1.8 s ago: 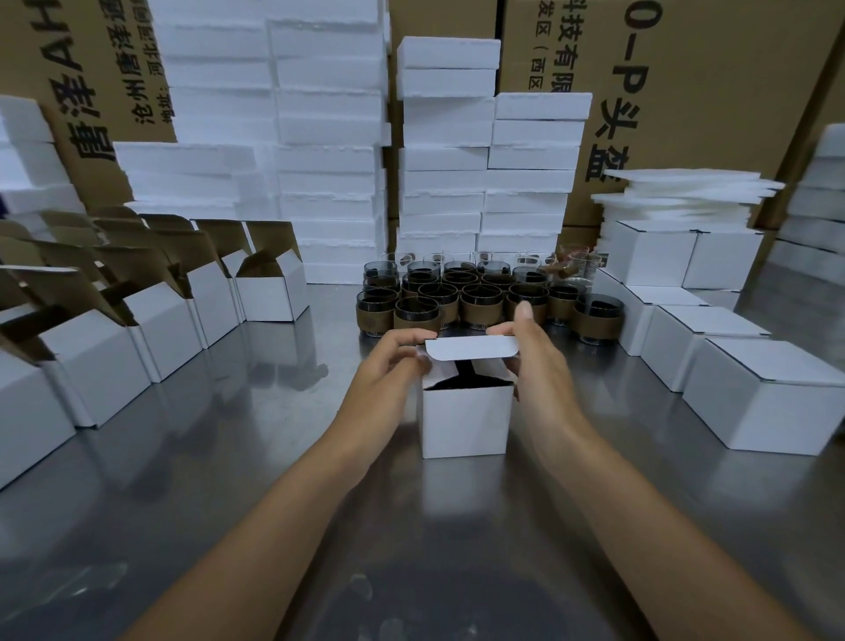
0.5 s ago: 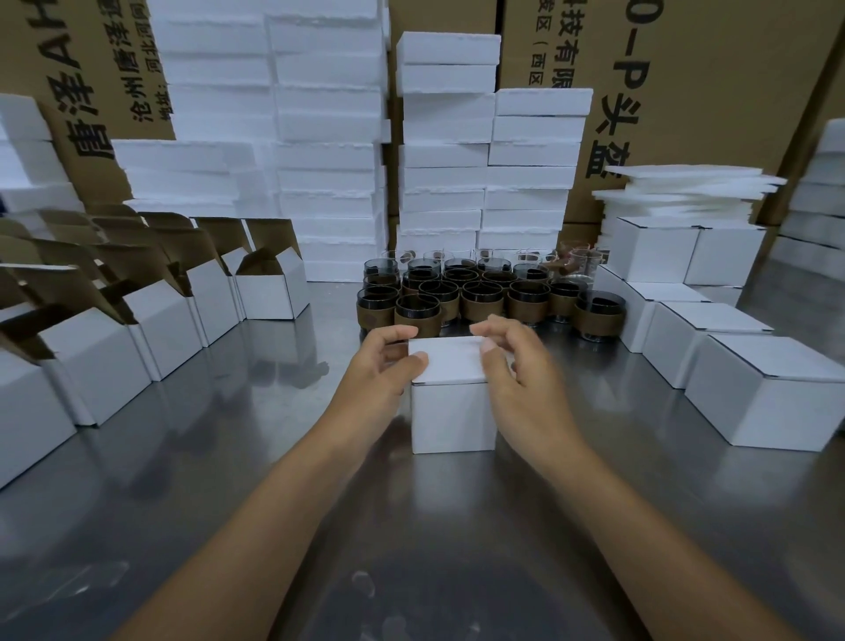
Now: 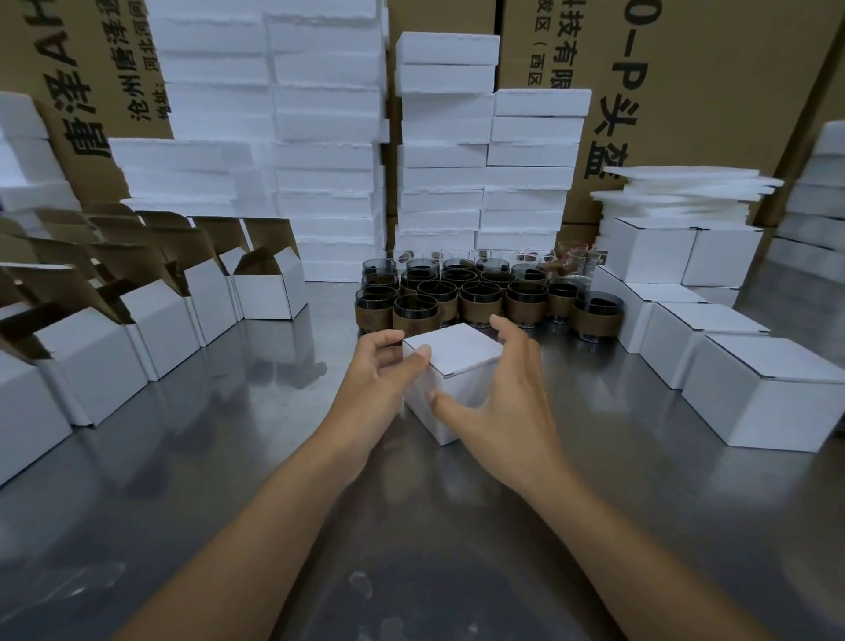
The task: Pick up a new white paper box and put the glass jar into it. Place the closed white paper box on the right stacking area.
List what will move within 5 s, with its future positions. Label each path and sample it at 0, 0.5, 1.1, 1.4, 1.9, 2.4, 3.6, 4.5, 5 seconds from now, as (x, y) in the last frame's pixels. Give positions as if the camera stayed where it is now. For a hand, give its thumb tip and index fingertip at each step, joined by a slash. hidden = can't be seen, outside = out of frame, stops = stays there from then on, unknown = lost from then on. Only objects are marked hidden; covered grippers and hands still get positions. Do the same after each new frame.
white paper box: (453, 381) (495, 322) (682, 258) (681, 260) stops
white paper box: (271, 282) (271, 282) (271, 282) (271, 282) (271, 282) (271, 282) (317, 267) (397, 336) (397, 338)
left hand: (423, 338)/(408, 326) (388, 338)/(407, 343) (408, 341)/(431, 348) (416, 348)/(439, 353) (423, 346)/(442, 351) (384, 328)/(393, 320) (303, 262)/(310, 259) (460, 378)/(455, 390) (446, 380)/(444, 397)
right hand: (427, 391)/(486, 310) (488, 322)/(537, 267) (652, 246)/(725, 213) (651, 253)/(714, 227) (522, 275)/(521, 258) (455, 372)/(449, 372) (459, 364)/(456, 369) (455, 363)/(457, 322) (432, 339)/(430, 316)

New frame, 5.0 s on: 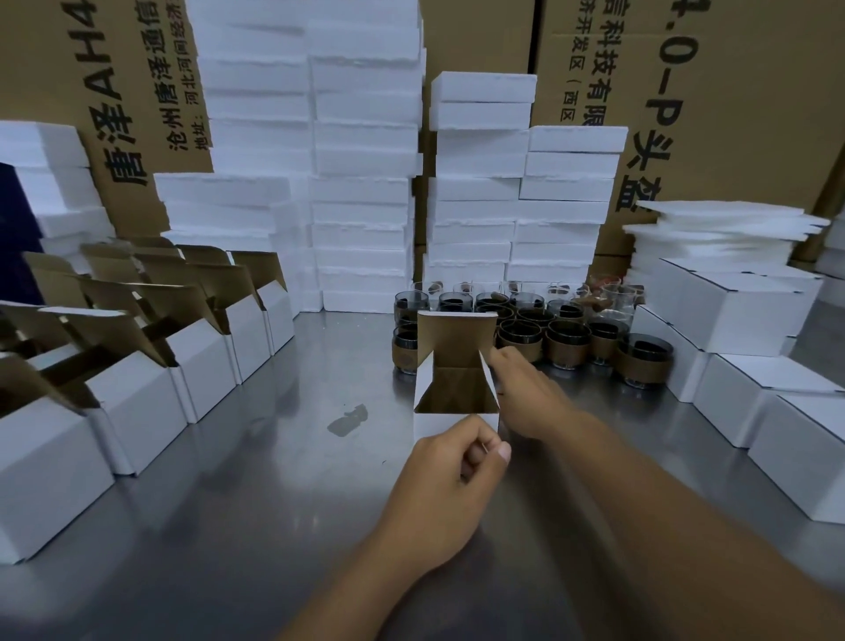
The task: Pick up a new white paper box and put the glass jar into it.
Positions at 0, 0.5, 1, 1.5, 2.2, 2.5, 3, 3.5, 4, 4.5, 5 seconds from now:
glass jar with brown sleeve: hidden hidden (559, 400) (524, 445) (512, 435) (521, 428) (527, 438) (524, 451) (520, 439) (518, 441) (527, 444)
left hand: (507, 441)/(507, 461) (502, 443)/(500, 463) (486, 447)/(491, 468) (493, 438)/(503, 416) (482, 426)/(496, 425) (470, 420)/(495, 411) (480, 426)/(508, 434) (470, 418)/(516, 431) (520, 457)/(498, 396) (519, 448)/(498, 395) (489, 432)/(507, 401)
right hand: (476, 385)/(473, 359) (475, 383)/(475, 364) (528, 405)/(596, 352) (500, 438)/(533, 404) (533, 439)/(503, 408) (552, 419)/(499, 415) (505, 447)/(529, 400) (479, 483)/(538, 405) (484, 476)/(543, 414) (483, 480)/(533, 410) (534, 416)/(504, 425)

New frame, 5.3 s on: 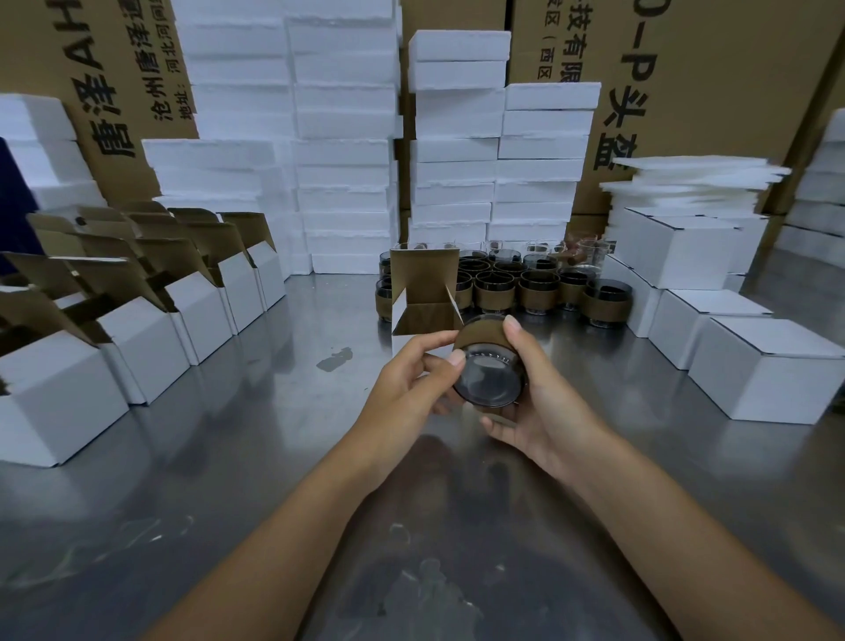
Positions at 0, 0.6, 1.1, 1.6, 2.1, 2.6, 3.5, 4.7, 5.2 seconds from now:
white paper box: (424, 319) (424, 319) (424, 319) (430, 336) (464, 375) (491, 387) (486, 380) (484, 391) (483, 399)
glass jar with brown sleeve: (488, 362) (491, 351) (476, 347) (479, 341) (492, 321) (503, 317) (485, 359) hidden hidden
left hand: (463, 355)/(472, 331) (442, 349)/(464, 323) (406, 335)/(429, 315) (421, 352)/(421, 338) (453, 370)/(440, 365) (482, 381)/(462, 377) (478, 381)/(461, 375) (456, 355)/(455, 318) (441, 321)/(457, 342)
right hand: (502, 324)/(462, 355) (483, 353)/(499, 326) (444, 382)/(485, 316) (448, 372)/(490, 307) (474, 336)/(508, 289) (485, 331)/(519, 280) (476, 357)/(479, 359) (503, 351)/(503, 321) (479, 345)/(479, 329)

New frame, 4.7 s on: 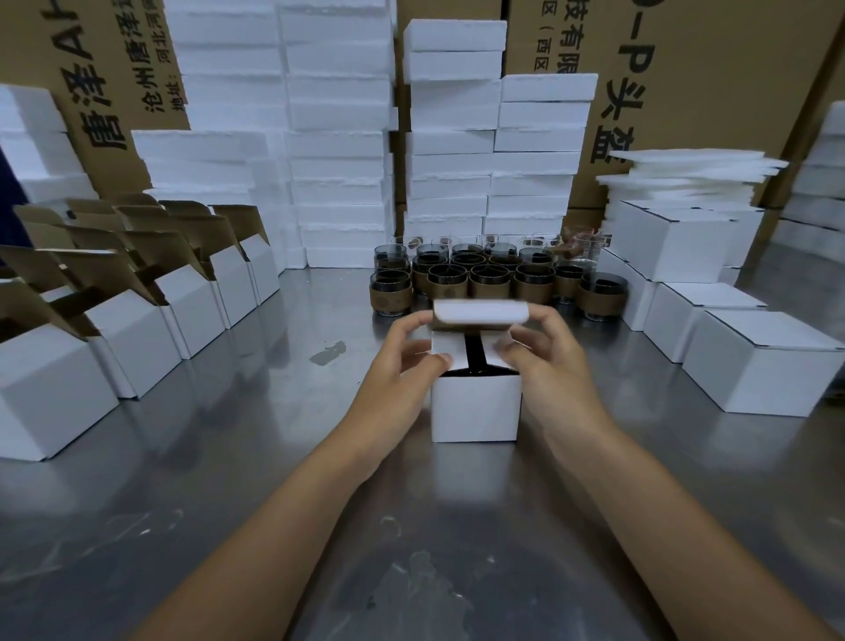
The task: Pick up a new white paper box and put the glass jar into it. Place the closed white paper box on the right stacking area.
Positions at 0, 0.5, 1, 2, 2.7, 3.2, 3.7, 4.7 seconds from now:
white paper box: (475, 383) (474, 391) (467, 390) (470, 370) (694, 189) (741, 259) (716, 257) (716, 257)
left hand: (449, 347)/(448, 310) (433, 313)/(449, 334) (430, 355)/(439, 323) (429, 343)/(428, 326) (426, 345)/(426, 332) (432, 345)/(435, 332) (432, 346)/(437, 331) (393, 367)/(398, 360)
right hand: (496, 343)/(496, 313) (470, 337)/(472, 322) (477, 338)/(458, 348) (448, 388)/(510, 303) (668, 185)/(754, 124) (719, 257)/(804, 219) (685, 221)/(752, 154) (488, 394)/(484, 399)

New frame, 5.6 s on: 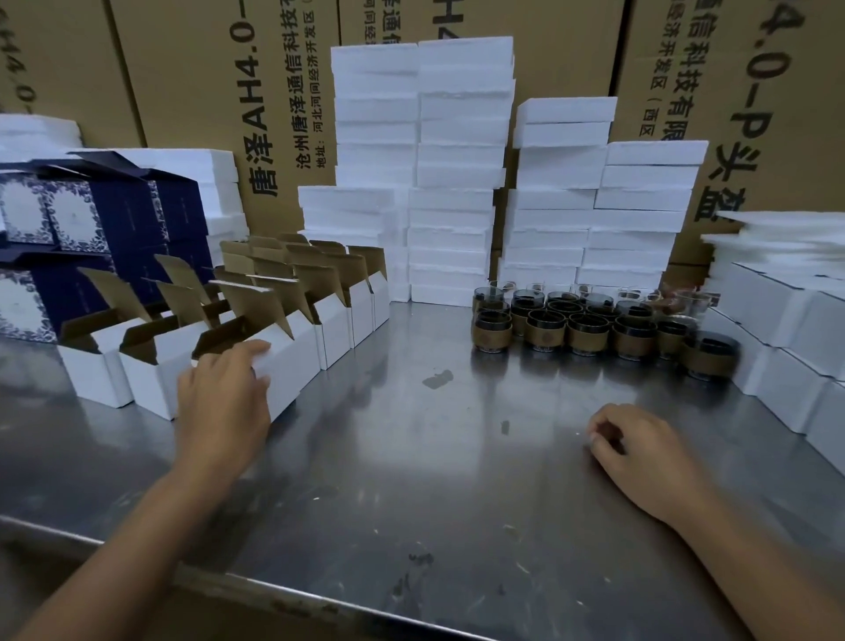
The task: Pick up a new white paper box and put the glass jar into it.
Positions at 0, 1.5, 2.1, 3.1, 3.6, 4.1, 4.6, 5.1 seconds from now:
white paper box: (246, 370) (549, 382) (560, 374) (569, 361) (579, 352) stops
glass jar with brown sleeve: (589, 334) (589, 334) (589, 334) (662, 328) (581, 395) (573, 396) (578, 394) (584, 396)
left hand: (266, 382)/(260, 346) (534, 369)/(532, 346) (540, 380)/(545, 374) (537, 372)/(541, 369) (541, 367)/(562, 377) (556, 381)/(562, 380) (561, 383)/(560, 388) (558, 381)/(558, 386)
right hand: (589, 438)/(586, 440) (583, 420)/(577, 386) (603, 344)/(605, 307) (625, 330)/(690, 302) (584, 385)/(579, 364) (595, 378)/(568, 381) (594, 380)/(558, 387) (603, 370)/(553, 382)

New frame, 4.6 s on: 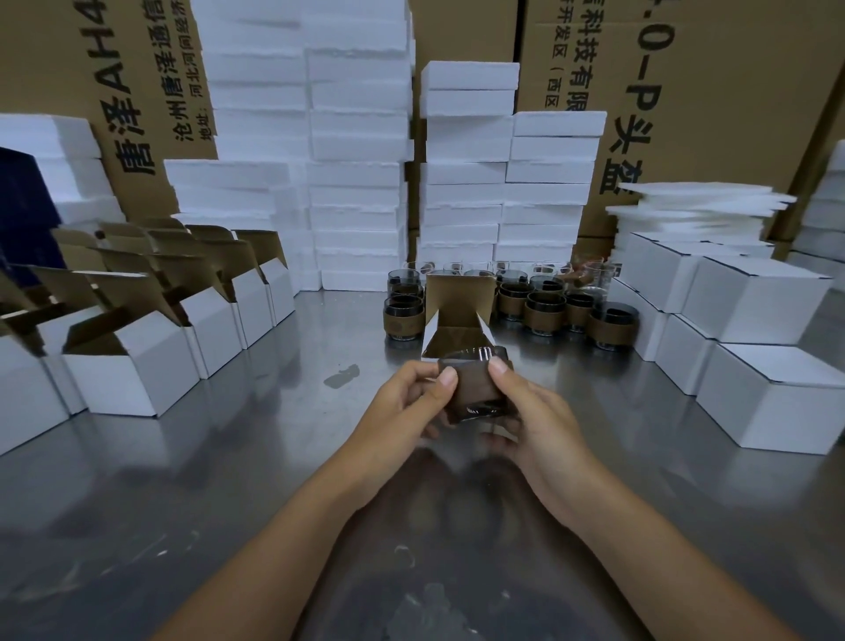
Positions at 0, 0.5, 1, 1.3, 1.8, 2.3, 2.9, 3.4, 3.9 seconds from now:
glass jar with brown sleeve: (475, 385) (484, 385) (495, 383) (494, 389) (481, 386) (481, 377) (488, 375) (498, 382) (497, 361)
left hand: (454, 375)/(461, 378) (450, 374)/(458, 376) (449, 381)/(459, 382) (448, 389)/(466, 373) (446, 367)/(459, 359) (455, 376)/(449, 344) (443, 365)/(469, 347) (443, 368)/(470, 352) (425, 356)/(448, 340)
right hand: (488, 369)/(455, 379) (503, 355)/(455, 371) (475, 373)/(501, 353) (449, 403)/(507, 357) (444, 417)/(483, 348) (450, 413)/(482, 335) (490, 361)/(486, 351) (523, 341)/(475, 365) (513, 355)/(494, 350)

